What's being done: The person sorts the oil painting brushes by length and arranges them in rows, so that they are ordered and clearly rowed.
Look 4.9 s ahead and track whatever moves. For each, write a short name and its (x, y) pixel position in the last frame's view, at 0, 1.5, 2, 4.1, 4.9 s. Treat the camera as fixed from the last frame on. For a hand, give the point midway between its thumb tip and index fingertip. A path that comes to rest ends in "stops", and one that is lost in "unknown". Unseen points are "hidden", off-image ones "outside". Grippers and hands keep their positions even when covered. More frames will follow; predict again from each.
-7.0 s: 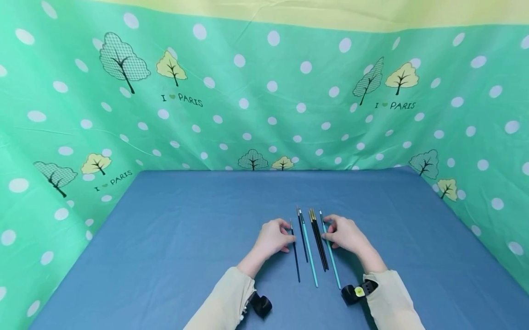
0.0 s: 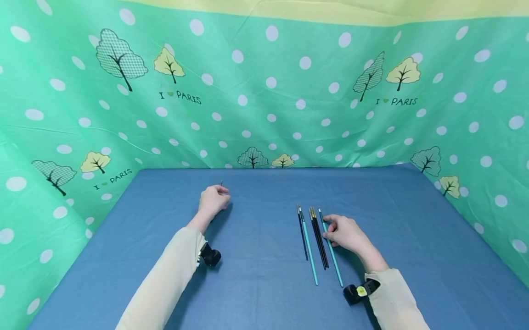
left hand: (224, 195) (296, 222) (299, 225) (297, 224) (293, 224)

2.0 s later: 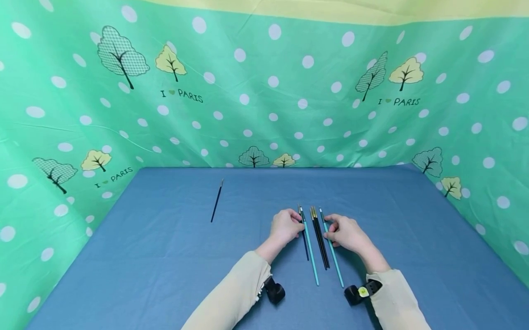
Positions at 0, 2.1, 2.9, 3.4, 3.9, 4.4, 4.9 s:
short black paintbrush: (304, 236) (299, 233) (294, 231) (293, 229) (287, 224) (267, 216) (248, 209)
left hand: (301, 225) (298, 224) (294, 224) (295, 220) (287, 215) (266, 206) (246, 200)

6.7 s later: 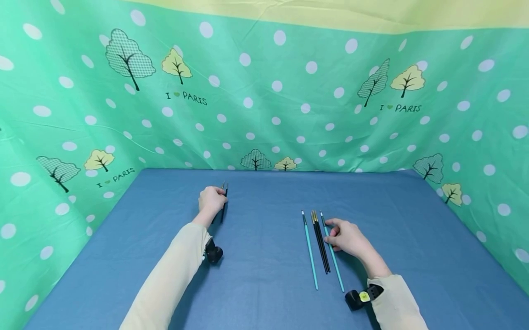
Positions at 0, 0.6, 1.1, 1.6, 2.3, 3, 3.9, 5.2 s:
long turquoise paintbrush: (310, 250) (310, 250) (310, 250) (310, 250) (310, 250) (310, 250) (298, 246) (263, 251)
left hand: (222, 196) (222, 196) (226, 195) (254, 204) (297, 223) (307, 231) (303, 230) (268, 230)

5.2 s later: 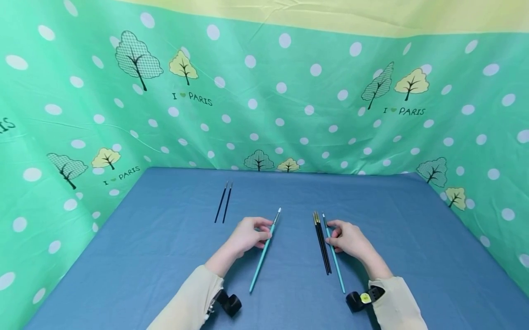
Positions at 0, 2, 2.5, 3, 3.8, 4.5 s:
long turquoise paintbrush: (265, 250) (197, 273) stops
left hand: (270, 230) (201, 252) (201, 252) (203, 245) (257, 230) (305, 233)

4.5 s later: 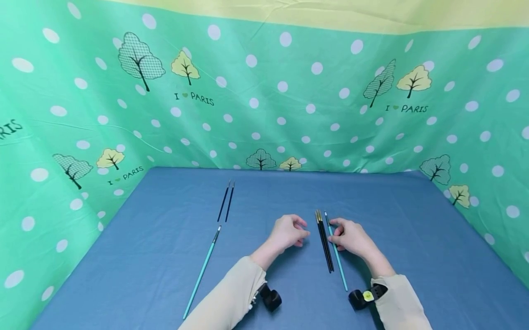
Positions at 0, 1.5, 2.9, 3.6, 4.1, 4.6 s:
black paintbrush with gold ferrule: (323, 242) (315, 240) (308, 241) (301, 229) (272, 214) (250, 203)
left hand: (307, 232) (312, 226) (312, 230) (303, 220) (272, 205) (247, 193)

